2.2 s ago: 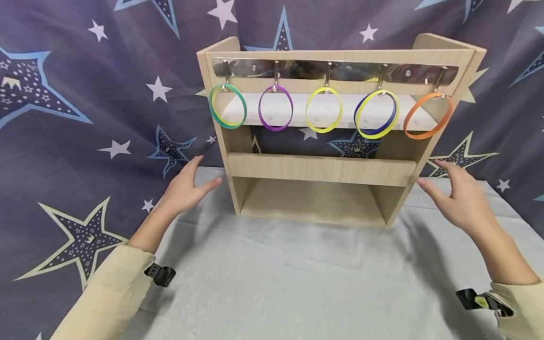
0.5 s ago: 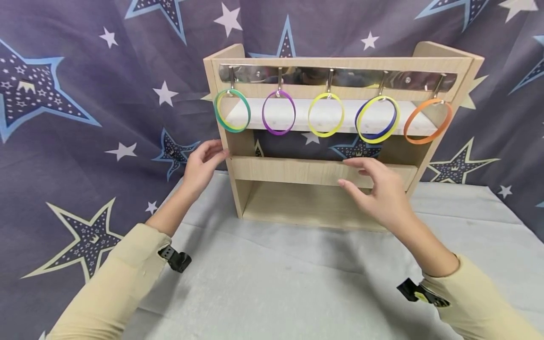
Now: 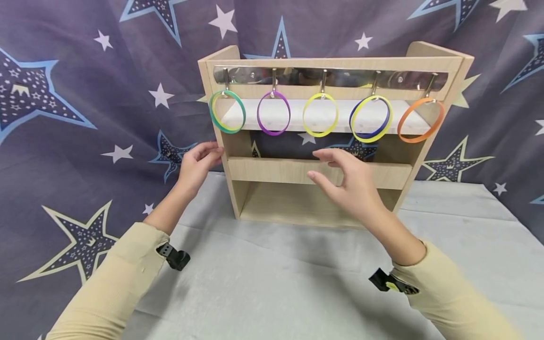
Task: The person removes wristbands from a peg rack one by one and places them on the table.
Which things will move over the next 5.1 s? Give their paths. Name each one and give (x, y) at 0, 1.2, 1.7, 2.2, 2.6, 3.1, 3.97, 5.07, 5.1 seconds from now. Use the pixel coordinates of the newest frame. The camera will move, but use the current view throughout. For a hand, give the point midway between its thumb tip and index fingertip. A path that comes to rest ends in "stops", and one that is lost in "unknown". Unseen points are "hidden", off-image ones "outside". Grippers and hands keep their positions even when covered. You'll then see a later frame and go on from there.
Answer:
right hand: (306, 166) (263, 143) (250, 141) (242, 134) (238, 129) (235, 128) (230, 127) (232, 123) (232, 123)

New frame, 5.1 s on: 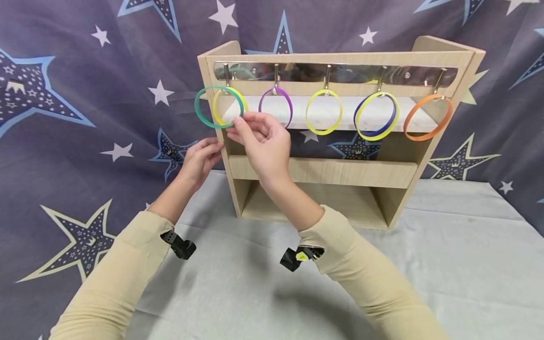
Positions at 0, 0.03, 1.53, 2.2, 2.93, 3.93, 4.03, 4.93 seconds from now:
green wristband: (218, 107) (220, 107) (229, 170) (227, 186) (235, 198) (232, 218) (232, 221) (227, 239)
right hand: (233, 120) (233, 121) (242, 168) (239, 184) (245, 197) (241, 217) (240, 218) (234, 234)

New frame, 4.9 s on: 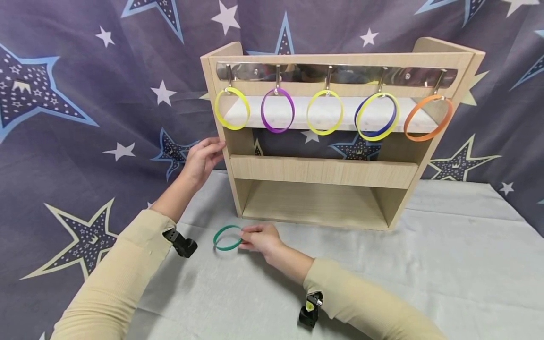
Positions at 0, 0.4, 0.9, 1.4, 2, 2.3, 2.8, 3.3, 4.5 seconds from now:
right hand: (235, 233) (235, 235) (236, 236) (238, 237) (241, 234) (243, 226) (244, 215) (247, 201) (250, 178)

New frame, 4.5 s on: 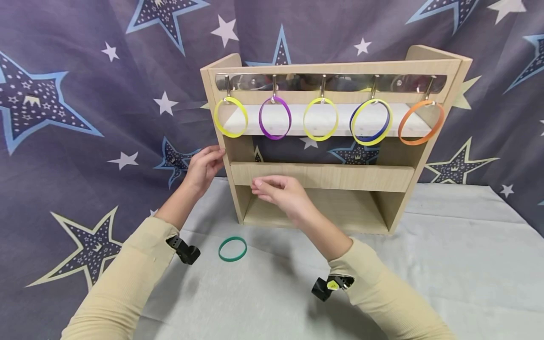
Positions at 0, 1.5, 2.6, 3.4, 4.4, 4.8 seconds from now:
yellow wristband: (231, 117) (231, 117) (229, 117) (224, 117) (224, 147) (236, 158)
right hand: (250, 183) (243, 154) (232, 136) (228, 128) (236, 146) (247, 157)

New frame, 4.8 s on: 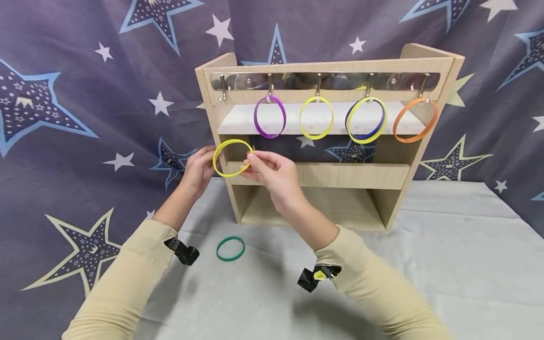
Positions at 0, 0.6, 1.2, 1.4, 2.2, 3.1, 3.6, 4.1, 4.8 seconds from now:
yellow wristband: (233, 158) (240, 169) (243, 177) (244, 180) (249, 194) (252, 215) (253, 224) (256, 233) (262, 245)
right hand: (243, 156) (249, 167) (253, 175) (253, 177) (256, 190) (258, 208) (258, 217) (262, 225) (266, 237)

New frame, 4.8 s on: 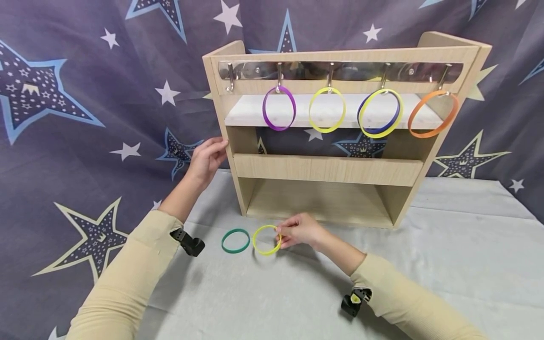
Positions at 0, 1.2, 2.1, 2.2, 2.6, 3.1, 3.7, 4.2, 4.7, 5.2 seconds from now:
right hand: (271, 232) (272, 234) (281, 213) (281, 210) (281, 194) (285, 173) (288, 149) (286, 130) (280, 123) (278, 122)

